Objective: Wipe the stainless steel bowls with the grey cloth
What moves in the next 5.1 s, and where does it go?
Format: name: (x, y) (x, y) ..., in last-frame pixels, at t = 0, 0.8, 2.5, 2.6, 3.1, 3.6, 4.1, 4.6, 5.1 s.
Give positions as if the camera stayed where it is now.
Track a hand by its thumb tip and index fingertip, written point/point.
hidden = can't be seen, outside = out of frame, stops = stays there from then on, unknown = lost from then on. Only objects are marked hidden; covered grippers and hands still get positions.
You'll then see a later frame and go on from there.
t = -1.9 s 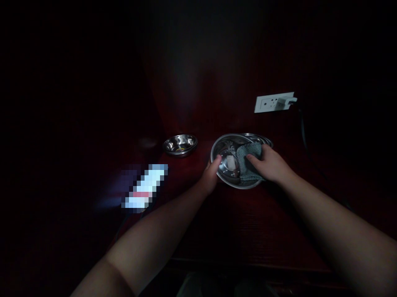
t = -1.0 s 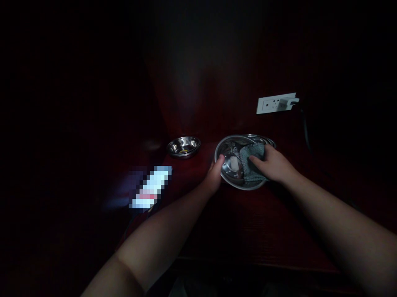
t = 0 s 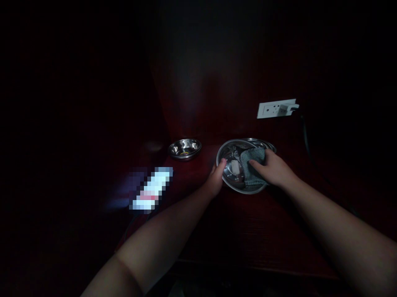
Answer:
large stainless steel bowl: (241, 167) (241, 167) (243, 169) (243, 170) (244, 171) (245, 173) stops

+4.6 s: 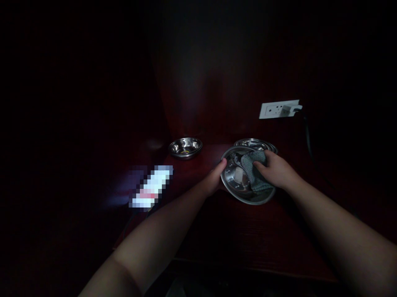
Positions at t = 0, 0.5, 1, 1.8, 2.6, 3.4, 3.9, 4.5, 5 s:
large stainless steel bowl: (246, 175) (246, 175) (246, 176) (246, 175) (245, 175) (239, 167) (232, 170) (229, 163) (230, 163)
grey cloth: (254, 170) (254, 169) (254, 170) (254, 169) (253, 168) (250, 166) (243, 170) (240, 165) (241, 166)
left hand: (224, 159)/(241, 165) (225, 159)/(240, 165) (224, 159)/(240, 164) (225, 160)/(240, 164) (223, 159)/(241, 165) (226, 167)/(224, 153) (218, 163)/(219, 156) (227, 163)/(218, 152) (223, 160)/(218, 152)
right hand: (255, 163)/(257, 160) (255, 162)/(257, 159) (255, 163)/(257, 160) (255, 162)/(257, 160) (254, 162)/(256, 160) (253, 163)/(254, 157) (246, 173)/(245, 160) (241, 170)/(246, 158) (241, 170)/(246, 158)

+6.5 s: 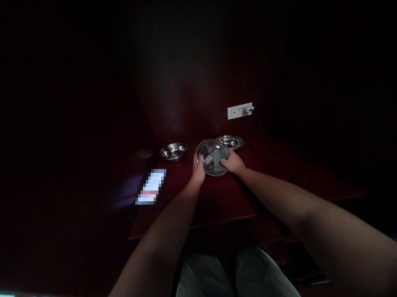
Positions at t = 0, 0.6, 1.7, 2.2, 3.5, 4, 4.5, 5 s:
left hand: (201, 155)/(201, 151) (208, 158)/(201, 148) (207, 157)/(198, 148) (209, 160)/(201, 150) (207, 161)/(204, 153) (205, 161)/(207, 157) (207, 163)/(201, 155) (208, 162)/(203, 152)

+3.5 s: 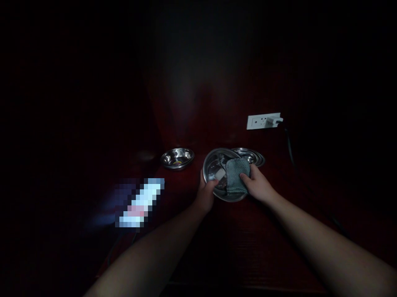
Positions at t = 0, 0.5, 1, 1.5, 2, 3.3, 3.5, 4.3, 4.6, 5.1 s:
left hand: (217, 180)/(214, 168) (214, 179)/(217, 173) (217, 183)/(210, 169) (218, 182)/(213, 167) (218, 181)/(214, 167) (218, 182)/(215, 167) (218, 181)/(214, 167) (223, 185)/(212, 163) (224, 188)/(214, 163) (229, 192)/(212, 160)

